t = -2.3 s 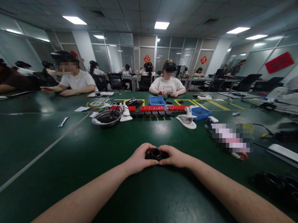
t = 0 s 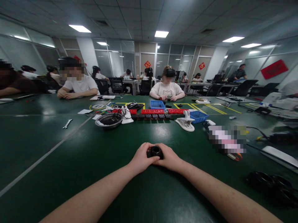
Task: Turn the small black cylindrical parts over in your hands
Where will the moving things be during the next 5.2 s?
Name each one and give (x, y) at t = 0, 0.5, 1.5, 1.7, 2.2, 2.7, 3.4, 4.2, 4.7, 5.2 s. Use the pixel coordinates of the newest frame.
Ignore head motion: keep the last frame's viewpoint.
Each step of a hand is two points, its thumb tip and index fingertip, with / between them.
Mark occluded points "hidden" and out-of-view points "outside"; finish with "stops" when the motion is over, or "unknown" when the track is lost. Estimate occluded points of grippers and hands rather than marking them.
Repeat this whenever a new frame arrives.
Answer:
right hand: (155, 161)/(155, 150) (159, 164)/(156, 156) (155, 157)/(159, 152) (154, 162)/(154, 150) (160, 164)/(156, 157) (159, 164)/(157, 156) (155, 162)/(154, 150) (159, 164)/(156, 156) (156, 158)/(160, 154) (160, 164)/(155, 156)

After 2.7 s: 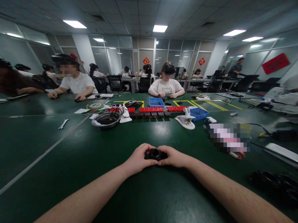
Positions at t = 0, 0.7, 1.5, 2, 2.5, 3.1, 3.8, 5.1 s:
right hand: (159, 165)/(156, 157) (154, 163)/(153, 150) (158, 165)/(155, 157) (155, 159)/(159, 154) (159, 165)/(154, 156) (160, 164)/(156, 157) (154, 159)/(158, 153) (159, 165)/(158, 157)

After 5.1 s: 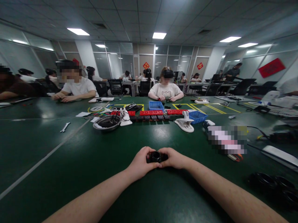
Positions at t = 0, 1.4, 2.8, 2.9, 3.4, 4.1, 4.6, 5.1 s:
black round ring base: (161, 159) (159, 160) (162, 164) (162, 164) (160, 162) (161, 165) (161, 164) (157, 161)
left hand: (159, 165)/(156, 154) (157, 165)/(158, 154) (158, 171)/(158, 157) (158, 171)/(158, 158) (160, 168)/(155, 157) (158, 172)/(158, 158) (159, 172)/(158, 159) (159, 165)/(155, 156)
right hand: (159, 167)/(158, 160) (158, 169)/(154, 161) (161, 173)/(155, 166) (160, 173)/(155, 166) (156, 171)/(159, 162) (160, 176)/(153, 165) (159, 175)/(156, 165) (153, 168)/(154, 158)

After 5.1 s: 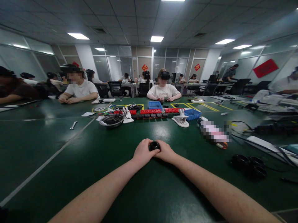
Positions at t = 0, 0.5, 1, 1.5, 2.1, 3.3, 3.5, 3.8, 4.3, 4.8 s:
right hand: (153, 154)/(154, 146) (159, 157)/(154, 151) (157, 158)/(158, 151) (153, 154)/(155, 146) (159, 155)/(153, 149) (159, 157)/(154, 150) (159, 157)/(155, 151) (159, 157)/(156, 152) (154, 152)/(157, 148) (157, 158)/(153, 151)

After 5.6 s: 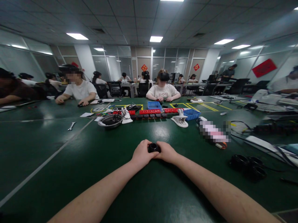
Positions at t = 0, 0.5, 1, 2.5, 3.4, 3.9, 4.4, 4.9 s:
right hand: (153, 156)/(156, 150) (156, 158)/(153, 152) (158, 157)/(153, 152) (158, 160)/(154, 154) (153, 152)/(157, 150) (156, 159)/(155, 153) stops

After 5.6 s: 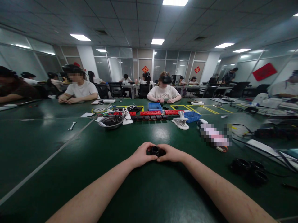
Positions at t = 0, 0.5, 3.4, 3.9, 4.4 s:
black cylindrical threaded part: (155, 151) (155, 150) hidden hidden outside
right hand: (157, 161)/(154, 153) (159, 159)/(153, 150) (159, 155)/(158, 148) stops

